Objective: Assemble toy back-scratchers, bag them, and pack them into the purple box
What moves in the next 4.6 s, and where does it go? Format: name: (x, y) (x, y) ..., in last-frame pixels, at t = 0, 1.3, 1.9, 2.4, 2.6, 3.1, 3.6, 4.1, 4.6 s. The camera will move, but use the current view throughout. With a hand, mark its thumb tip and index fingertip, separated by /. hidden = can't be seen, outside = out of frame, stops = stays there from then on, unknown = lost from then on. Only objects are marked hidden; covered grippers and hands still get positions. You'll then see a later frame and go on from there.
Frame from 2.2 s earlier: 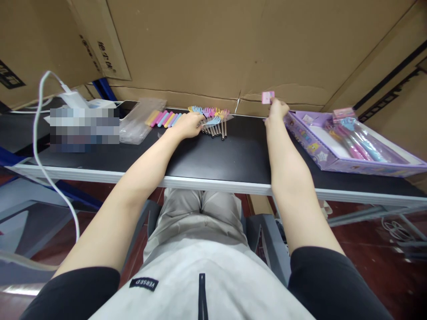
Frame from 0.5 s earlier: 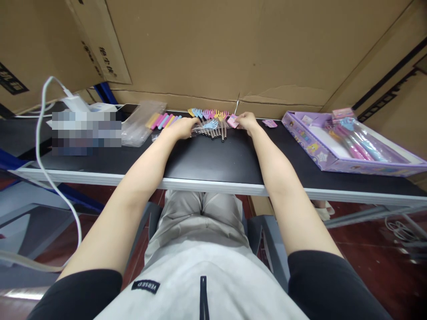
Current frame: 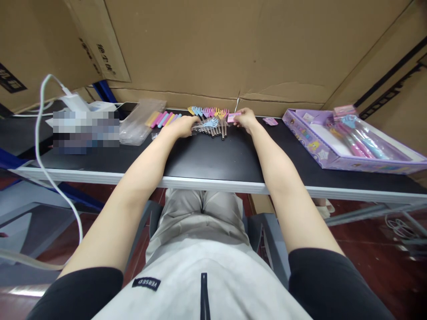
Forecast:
left hand: (188, 130)/(199, 124) (188, 130)/(199, 125) (208, 131)/(211, 123) (226, 133)/(224, 119) (225, 133)/(223, 117) (226, 132)/(226, 117) (226, 132)/(227, 115) (224, 131)/(224, 115) (223, 126)/(222, 112)
right hand: (235, 120)/(237, 114) (231, 119)/(232, 118) (232, 121)/(235, 121) (227, 118)/(231, 122) (231, 118)/(230, 121) (225, 119)/(232, 120) (231, 119)/(232, 119) (237, 105)/(233, 117) (236, 118)/(238, 118)

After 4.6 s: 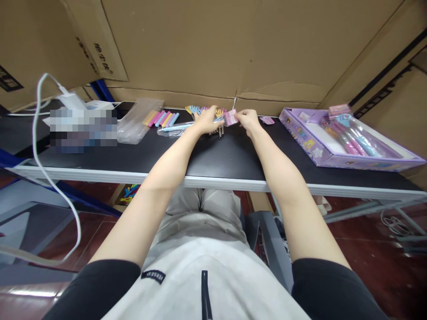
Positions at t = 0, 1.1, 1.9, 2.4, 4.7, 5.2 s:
small pink label card: (230, 117) (148, 77) (163, 101) (163, 102) hidden hidden
blue back-scratcher in a clear bag: (193, 125) (184, 100) (198, 105) (199, 106) (361, 130) (360, 132)
left hand: (220, 125)/(219, 111) (182, 93)/(178, 90) (185, 103)/(184, 104) (186, 104)/(185, 103) (206, 115)/(208, 109) (207, 116)/(210, 110)
right hand: (233, 117)/(235, 117) (210, 124)/(218, 119) (226, 106)/(233, 111) (227, 107)/(233, 112) (320, 138)/(317, 138) unknown

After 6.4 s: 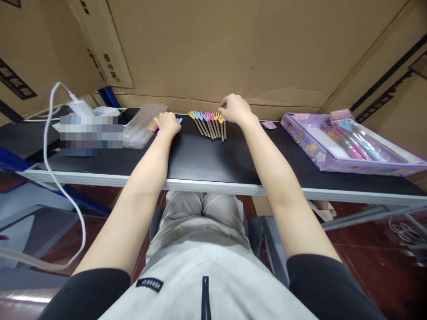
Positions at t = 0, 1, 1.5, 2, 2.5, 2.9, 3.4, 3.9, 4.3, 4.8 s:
light blue handle sleeve: (179, 121) (180, 123) (187, 111) (203, 120) (206, 126) (209, 125) (209, 124) (206, 123) (196, 121) (200, 121)
telescopic metal rod with blue claw: (202, 125) (200, 120) (208, 111) (227, 108) (245, 112) (247, 113) (249, 114) (238, 115) (232, 117) (231, 115)
left hand: (179, 123)/(176, 121) (181, 125)/(178, 122) (188, 116)/(186, 111) (198, 123)/(199, 125) (198, 129)/(199, 131) (201, 127)/(201, 131) (205, 126)/(202, 130) (200, 126)/(198, 129) (192, 107)/(193, 119) (192, 96)/(199, 111)
right hand: (218, 111)/(218, 108) (202, 131)/(201, 125) (207, 114)/(213, 114) (214, 114)/(219, 118) (223, 115)/(225, 118) (223, 113)/(227, 118) (223, 114)/(226, 118) (225, 108)/(230, 118) (228, 108)/(233, 117) (225, 107)/(230, 118)

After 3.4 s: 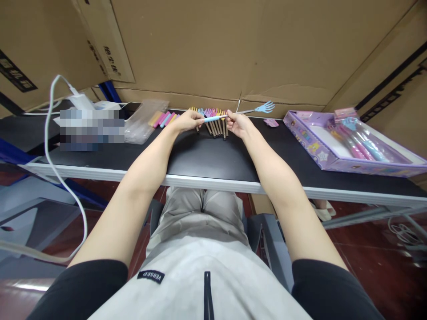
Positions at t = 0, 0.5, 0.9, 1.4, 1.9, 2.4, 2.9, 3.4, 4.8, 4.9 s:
light blue handle sleeve: (211, 119) (208, 118) (198, 116) (202, 117) (205, 118) (229, 121) (227, 133) (238, 136) stops
telescopic metal rod with blue claw: (252, 111) (240, 112) (235, 113) (233, 112) (230, 113) (245, 105) (230, 118) (236, 122) stops
left hand: (207, 122)/(204, 126) (202, 123)/(200, 126) (194, 103)/(194, 115) (194, 91)/(201, 107) (190, 97)/(203, 110) (227, 120)/(228, 127) (227, 131)/(227, 137) (214, 121)/(216, 124) (193, 130)/(194, 129) (193, 129)/(194, 128)
right hand: (225, 111)/(228, 115) (227, 105)/(233, 114) (231, 105)/(236, 113) (228, 103)/(232, 114) (223, 99)/(228, 116) (240, 101)/(244, 109) (228, 122)/(230, 121) (236, 125)/(235, 125) (236, 125)/(240, 125) (235, 127)/(239, 126)

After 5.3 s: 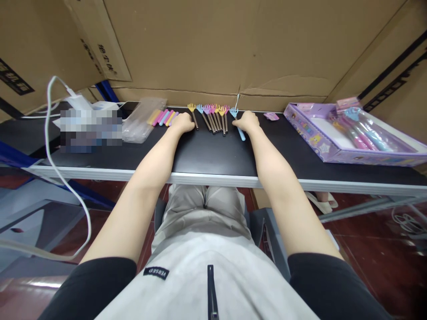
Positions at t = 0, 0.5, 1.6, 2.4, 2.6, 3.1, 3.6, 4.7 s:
light blue handle sleeve: (241, 133) (237, 122) (206, 117) (188, 114) (185, 112) (196, 110) (183, 109) (179, 105)
telescopic metal rod with blue claw: (236, 120) (235, 103) (227, 109) (237, 110) (234, 107) (227, 103) (243, 105) (241, 101)
left hand: (192, 125)/(193, 125) (203, 113)/(202, 117) (208, 119)/(207, 120) (195, 114)/(195, 114) (192, 113)/(193, 112) (201, 109)/(202, 110) (193, 108)/(194, 109) (187, 103)/(188, 105)
right hand: (233, 124)/(239, 119) (233, 111)/(233, 111) (224, 105)/(225, 106) (255, 105)/(254, 108) (255, 102)/(251, 104) (234, 94)/(230, 100) (270, 98)/(264, 101) (277, 98)/(264, 99)

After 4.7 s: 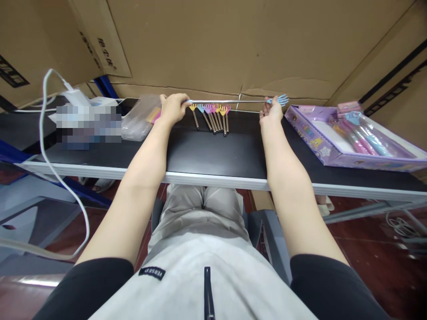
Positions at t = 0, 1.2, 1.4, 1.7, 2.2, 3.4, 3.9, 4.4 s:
light blue handle sleeve: (180, 103) (247, 135) (246, 136) (245, 135) (247, 135) (243, 131) stops
telescopic metal rod with blue claw: (244, 101) (249, 112) (241, 118) (239, 120) (242, 121) (238, 118) stops
left hand: (188, 102)/(189, 103) (222, 124)/(216, 131) (221, 125)/(217, 131) (220, 125)/(216, 131) (220, 125)/(216, 131) (218, 123)/(215, 128) (174, 111)/(155, 103) (170, 112)/(159, 111)
right hand: (279, 99)/(266, 101) (245, 113)/(241, 118) (240, 119)/(242, 119) (240, 119)/(242, 119) (236, 134)/(243, 135) (256, 126)/(260, 121) stops

